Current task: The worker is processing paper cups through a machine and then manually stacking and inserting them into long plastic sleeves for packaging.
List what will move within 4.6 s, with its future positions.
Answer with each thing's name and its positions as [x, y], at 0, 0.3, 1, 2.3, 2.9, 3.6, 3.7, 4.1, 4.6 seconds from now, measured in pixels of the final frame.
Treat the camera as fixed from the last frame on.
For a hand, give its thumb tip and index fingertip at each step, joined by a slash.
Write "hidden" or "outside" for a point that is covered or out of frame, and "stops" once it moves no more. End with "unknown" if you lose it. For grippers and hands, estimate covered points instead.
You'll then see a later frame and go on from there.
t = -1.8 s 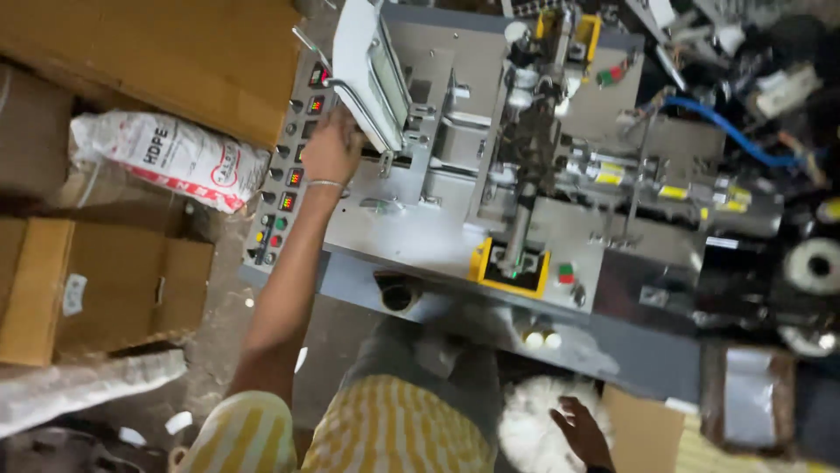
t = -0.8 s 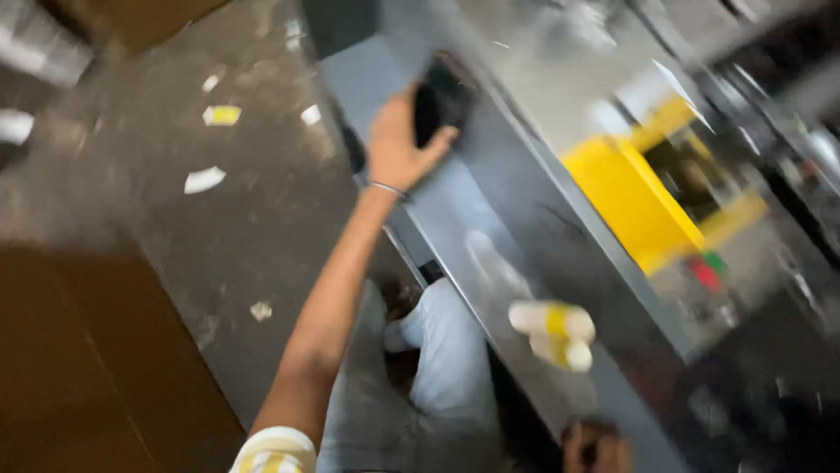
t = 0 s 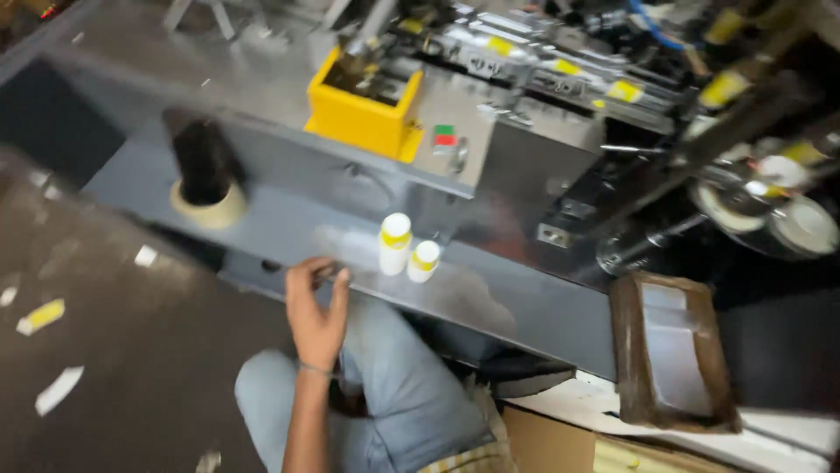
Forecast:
long stack of yellow and white paper cups: hidden hidden [506, 249] [479, 211] [434, 260] [449, 275] stops
clear plastic sleeve: hidden hidden hidden hidden hidden hidden hidden [674, 358] [601, 355]
left hand: [343, 272]/[322, 261] [369, 282]/[357, 272] [393, 288]/[419, 271] [431, 285]/[388, 271] [441, 288]/[415, 268] [463, 322]/[442, 313] [457, 324]/[437, 317] [444, 332]/[428, 326] [576, 388]/[577, 368]
right hand: [753, 132]/[810, 85] [612, 176]/[624, 125] [471, 273]/[480, 232] [449, 250]/[456, 214] [436, 284]/[440, 234] [507, 251]/[531, 217] [554, 255]/[580, 230] [681, 360]/[685, 357] [596, 366]/[609, 363]

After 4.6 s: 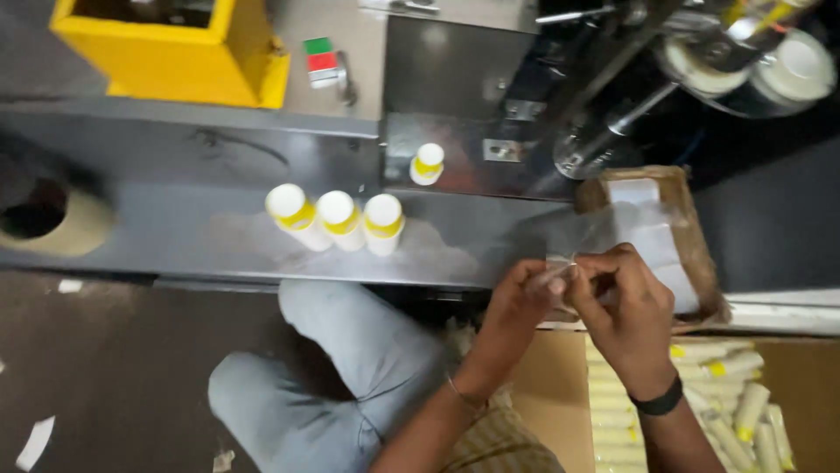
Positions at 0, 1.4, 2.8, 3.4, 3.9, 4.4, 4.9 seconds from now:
long stack of yellow and white paper cups: [383, 223] [383, 223] [406, 348] [373, 380] hidden hidden hidden
clear plastic sleeve: [577, 252] [366, 322] [394, 342] [372, 379] hidden hidden hidden
clear plastic sleeve: hidden hidden hidden [486, 285] [386, 339] [366, 342] [377, 323]
left hand: [554, 295]/[553, 269] [359, 346]/[358, 348] [388, 362]/[388, 349] [358, 374]/[361, 359] [317, 353]/[330, 351] [373, 356]/[366, 364] [383, 340]/[367, 338]
right hand: [573, 268]/[587, 261] [409, 339]/[419, 341] [373, 360]/[370, 346] [474, 322]/[453, 269] [436, 312]/[439, 292] [396, 391]/[404, 374] [388, 348]/[397, 331]

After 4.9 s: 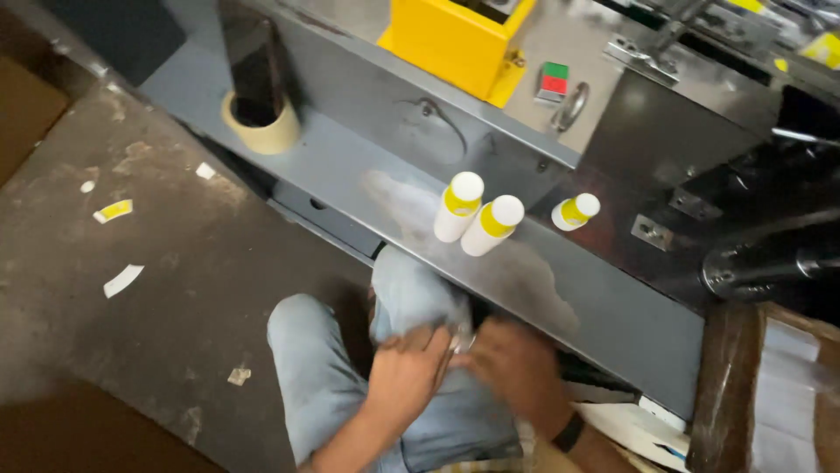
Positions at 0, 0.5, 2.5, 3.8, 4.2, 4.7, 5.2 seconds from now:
stack of yellow and white paper cups: [492, 225] [497, 265] hidden hidden hidden hidden hidden
short stack of yellow and white paper cups: [575, 212] [575, 212] [575, 212] [506, 244] [504, 245] [479, 241] [479, 241]
clear plastic sleeve: [457, 335] [500, 255] hidden hidden hidden hidden hidden
left hand: [454, 354]/[441, 344] [460, 308]/[475, 287] [422, 328]/[421, 337] [410, 323]/[400, 336] [414, 323]/[403, 336] [410, 322]/[399, 336] [406, 320]/[398, 334]
right hand: [459, 363]/[473, 352] [508, 292]/[514, 275] unknown

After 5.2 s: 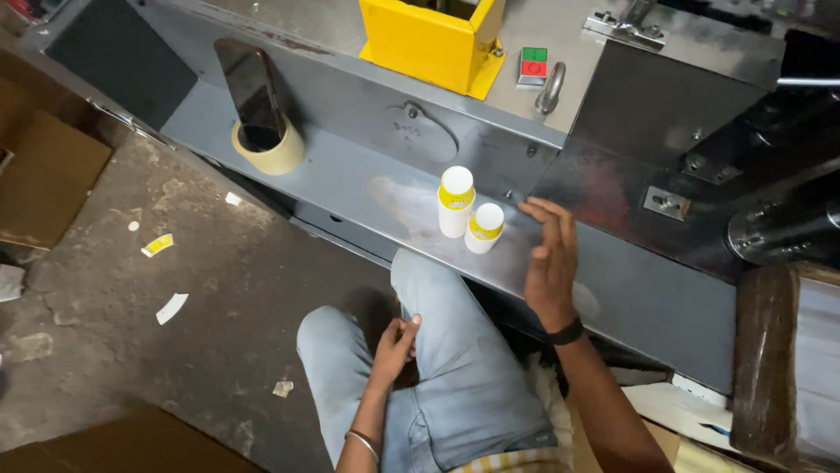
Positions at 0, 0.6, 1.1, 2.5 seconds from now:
left hand: [416, 321]/[411, 336] [414, 329]/[403, 330] [406, 330]/[392, 330] [393, 329]/[377, 324]
right hand: [542, 252]/[525, 203] [587, 237]/[532, 229] [566, 250]/[506, 246] [569, 166]/[600, 74]

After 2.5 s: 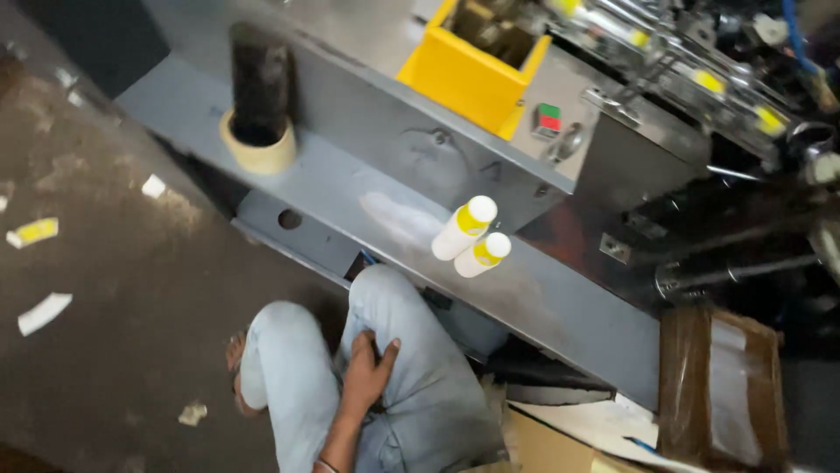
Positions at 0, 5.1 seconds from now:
left hand: [395, 344]/[375, 337] [402, 321]/[378, 330]
right hand: [718, 237]/[770, 178] [675, 86]/[668, 107]

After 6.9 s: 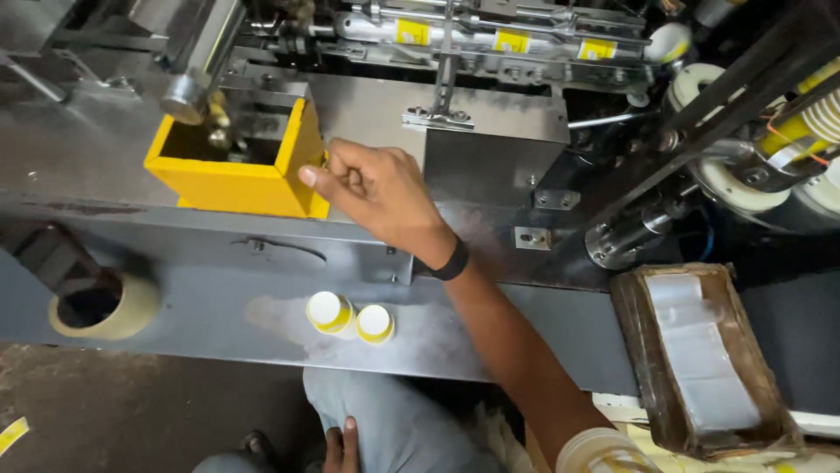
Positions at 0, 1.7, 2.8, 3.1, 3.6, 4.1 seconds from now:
stack of yellow and white paper cups: hidden hidden [370, 264] [445, 245] [458, 275] [458, 275]
clear plastic sleeve: hidden hidden hidden hidden [680, 328] [607, 381]
left hand: [348, 437]/[352, 417] [358, 419]/[351, 426] [354, 421]/[345, 427] [377, 427]/[367, 430] [365, 446]/[347, 444] [544, 412]/[547, 388]

